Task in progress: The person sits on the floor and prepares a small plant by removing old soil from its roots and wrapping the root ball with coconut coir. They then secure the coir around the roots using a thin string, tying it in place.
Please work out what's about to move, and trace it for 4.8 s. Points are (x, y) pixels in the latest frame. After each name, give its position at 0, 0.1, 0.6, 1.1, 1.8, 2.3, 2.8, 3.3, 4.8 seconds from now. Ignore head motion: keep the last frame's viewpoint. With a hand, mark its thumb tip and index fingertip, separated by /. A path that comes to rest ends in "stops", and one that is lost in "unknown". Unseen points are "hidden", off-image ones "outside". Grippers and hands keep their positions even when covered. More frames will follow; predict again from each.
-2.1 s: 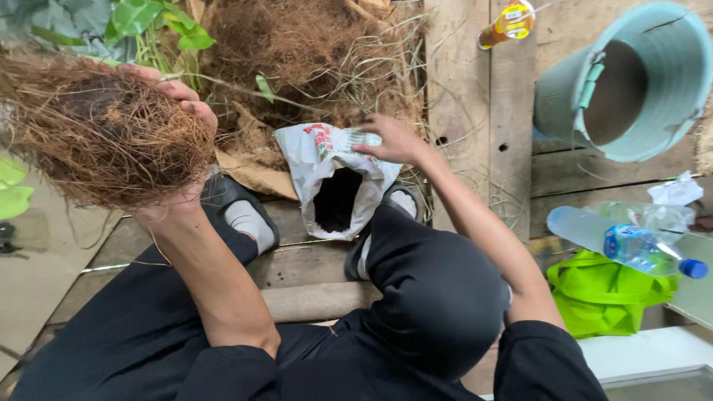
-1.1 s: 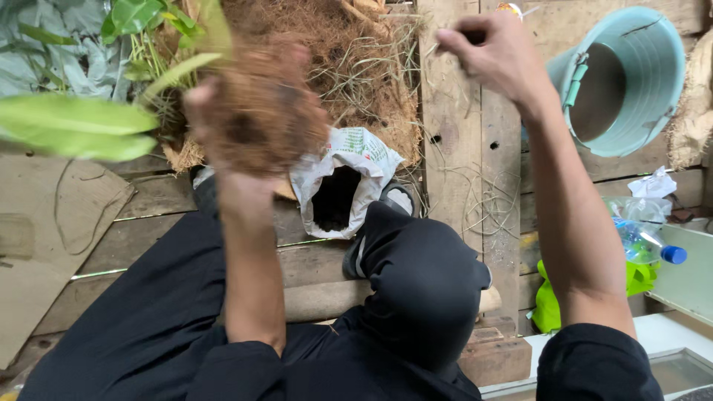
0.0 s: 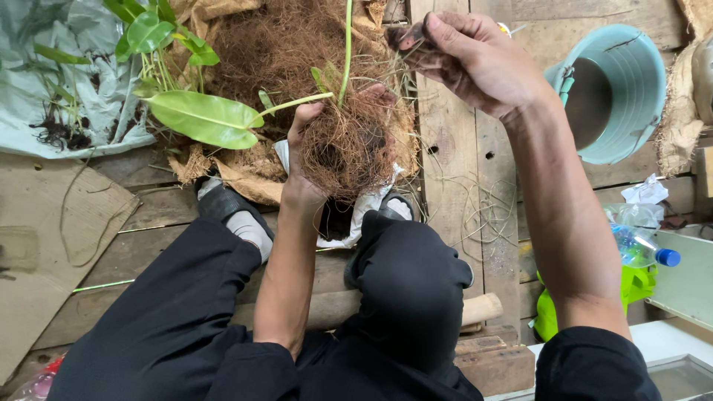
small plant with coir-wrapped root ball: (346, 145) (347, 146) (344, 145) (370, 148) (383, 150) (238, 81) outside hidden (383, 15)
thin pale string: (405, 51) (408, 51) (416, 52) (416, 112) (435, 108) (328, 60) (299, 19) (605, 116) hidden
left hand: (315, 102)/(381, 90) (316, 100)/(383, 89) (317, 103)/(381, 87) (347, 106)/(385, 97) (369, 110)/(416, 103) (214, 65)/(272, 43) (58, 17)/outside outside outside
right hand: (436, 18)/(412, 37) (437, 13)/(414, 34) (443, 28)/(448, 11) (403, 117)/(407, 111) (449, 117)/(446, 116) (610, 60)/(599, 70) (582, 111)/(579, 111) (632, 92)/(631, 99) outside

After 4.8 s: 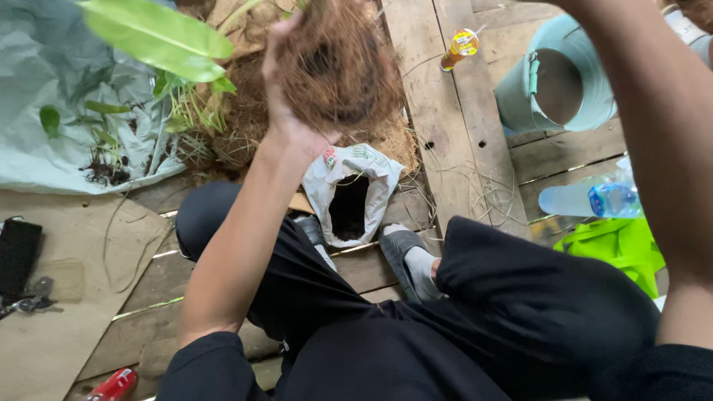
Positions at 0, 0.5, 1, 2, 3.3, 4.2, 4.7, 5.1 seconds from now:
small plant with coir-wrapped root ball: (336, 69) (349, 42) (402, 84) (343, 111) (342, 100) (330, 91) (363, 103) (367, 108)
thin pale string: hidden hidden (435, 33) hidden (369, 57) (333, 82) (375, 99) (380, 100)
left hand: (283, 19)/(347, 8) outside (383, 38)/(419, 42) (305, 76)/(366, 76) (318, 65)/(342, 67) (299, 73)/(319, 62) (343, 78)/(349, 64) (344, 83)/(350, 72)
right hand: (465, 23)/(461, 15) (555, 77)/(551, 61) (451, 45)/(439, 42) (471, 15)/(476, 11) (377, 67)/(378, 61) (357, 66)/(345, 52) (389, 69)/(389, 65) (395, 73)/(391, 64)

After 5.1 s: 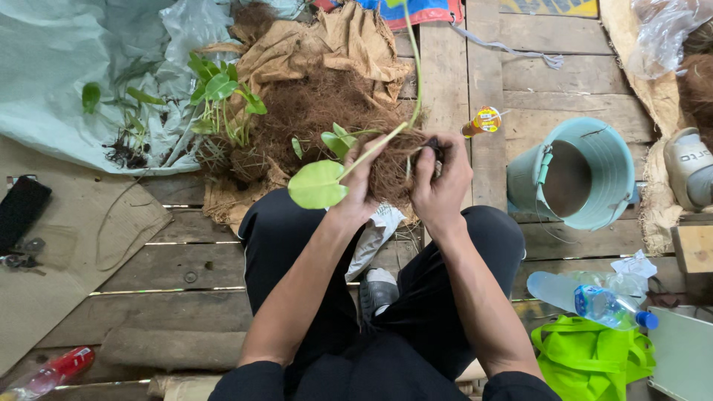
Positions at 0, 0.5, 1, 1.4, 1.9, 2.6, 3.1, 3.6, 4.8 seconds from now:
small plant with coir-wrapped root ball: (396, 167) (371, 146) (376, 144) (372, 157) (384, 165) (402, 166) (387, 144) (359, 127) (353, 131)
thin pale string: (409, 165) (353, 171) (397, 163) (386, 168) (399, 168) (412, 169) (384, 139) (337, 116) (350, 125)
left hand: (381, 139)/(389, 130) (333, 131)/(361, 134) (367, 164)/(361, 135) (361, 167)/(360, 139) (369, 179)/(375, 145) (385, 190)/(383, 150) (364, 165)/(371, 154) (334, 145)/(335, 151) (346, 155)/(330, 124)
right hand: (429, 146)/(428, 138) (370, 176)/(378, 167) (383, 172)/(394, 159) (413, 162)/(418, 152) (423, 138)/(431, 136) (433, 133)/(437, 133) (397, 166)/(409, 131) (388, 162)/(391, 156) (394, 167)/(398, 162)

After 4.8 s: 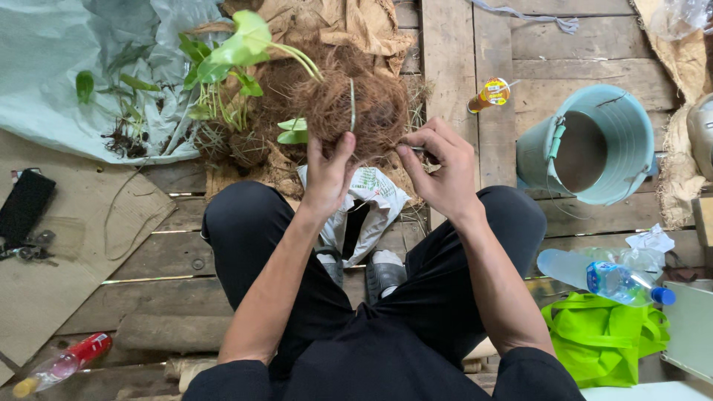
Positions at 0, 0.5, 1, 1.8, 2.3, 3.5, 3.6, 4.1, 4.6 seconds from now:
small plant with coir-wrapped root ball: (356, 111) (368, 116) (378, 126) (358, 124) (353, 126) (338, 113) (342, 114) (393, 146) (410, 170)
thin pale string: (353, 105) (381, 116) (400, 116) (377, 162) (351, 120) (350, 104) (373, 125) (387, 143) (402, 169)
left hand: (350, 137)/(333, 105) (379, 150)/(359, 115) (392, 161)/(375, 122) (366, 141)/(359, 119) (342, 143)/(334, 128) (355, 121)/(333, 103) (362, 124)/(341, 105) (417, 166)/(391, 123) (413, 199)/(406, 152)
right hand: (400, 148)/(404, 143) (406, 139)/(412, 137) (402, 132)/(409, 129) (409, 168)/(408, 167) (401, 132)/(400, 115) (404, 136)/(398, 135) (415, 134)/(409, 129) (357, 114)/(365, 104) (347, 131)/(345, 109)

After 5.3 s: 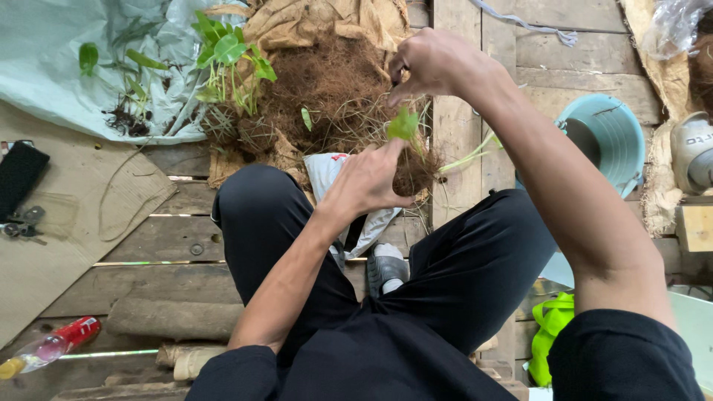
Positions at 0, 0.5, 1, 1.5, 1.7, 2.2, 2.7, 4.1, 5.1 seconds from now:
small plant with coir-wrapped root ball: (410, 170) (419, 177) (386, 138) (410, 175) (423, 200) (385, 133) (363, 114) (325, 98) (350, 90)
thin pale string: (421, 145) (418, 140) (382, 143) (458, 111) (488, 98) (421, 102) (353, 101) (322, 86) (333, 76)
left hand: (410, 203)/(402, 146) (417, 207)/(412, 153) (396, 162)/(367, 126) (414, 201)/(406, 156) (422, 229)/(419, 176) (399, 166)/(373, 107) (337, 123)/(343, 107) (309, 116)/(283, 100) (319, 102)/(333, 94)
right hand: (394, 107)/(397, 80) (395, 116)/(398, 98) (462, 74)/(483, 65) (507, 6)/(526, 20) (499, 36)/(496, 43) (441, 96)/(438, 100) (390, 128)/(391, 121) (375, 119)/(387, 80) (402, 106)/(397, 94)

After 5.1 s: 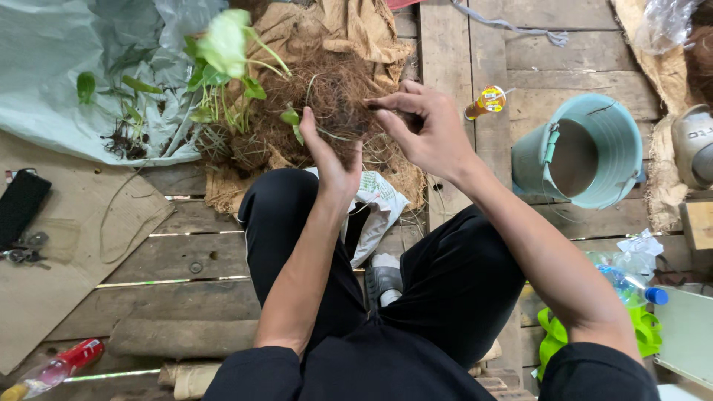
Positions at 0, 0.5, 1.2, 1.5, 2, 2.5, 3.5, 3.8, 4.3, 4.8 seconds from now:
small plant with coir-wrapped root ball: (334, 102) (350, 101) (364, 98) (366, 93) (365, 111) (371, 131) (359, 129) (349, 116) (348, 114) (365, 117)
thin pale string: (311, 91) (350, 87) (378, 96) (382, 93) (376, 97) (370, 116) (364, 115) (375, 95) hidden hidden
left hand: (304, 116)/(319, 107) (344, 108)/(311, 90) (393, 124)/(336, 88) (374, 135)/(340, 89) (345, 120)/(324, 91) (349, 147)/(357, 139) (353, 134)/(339, 142) (351, 116)/(344, 144) (344, 114)/(346, 141) (348, 123)/(343, 113)
right hand: (380, 116)/(376, 104) (398, 112)/(398, 106) (390, 93)/(400, 89) (386, 101)/(406, 86) (403, 91)/(411, 113) (397, 117)/(388, 119) (396, 110)/(410, 105) (387, 101)/(401, 98) (376, 134)/(380, 117) (367, 160)/(403, 115)

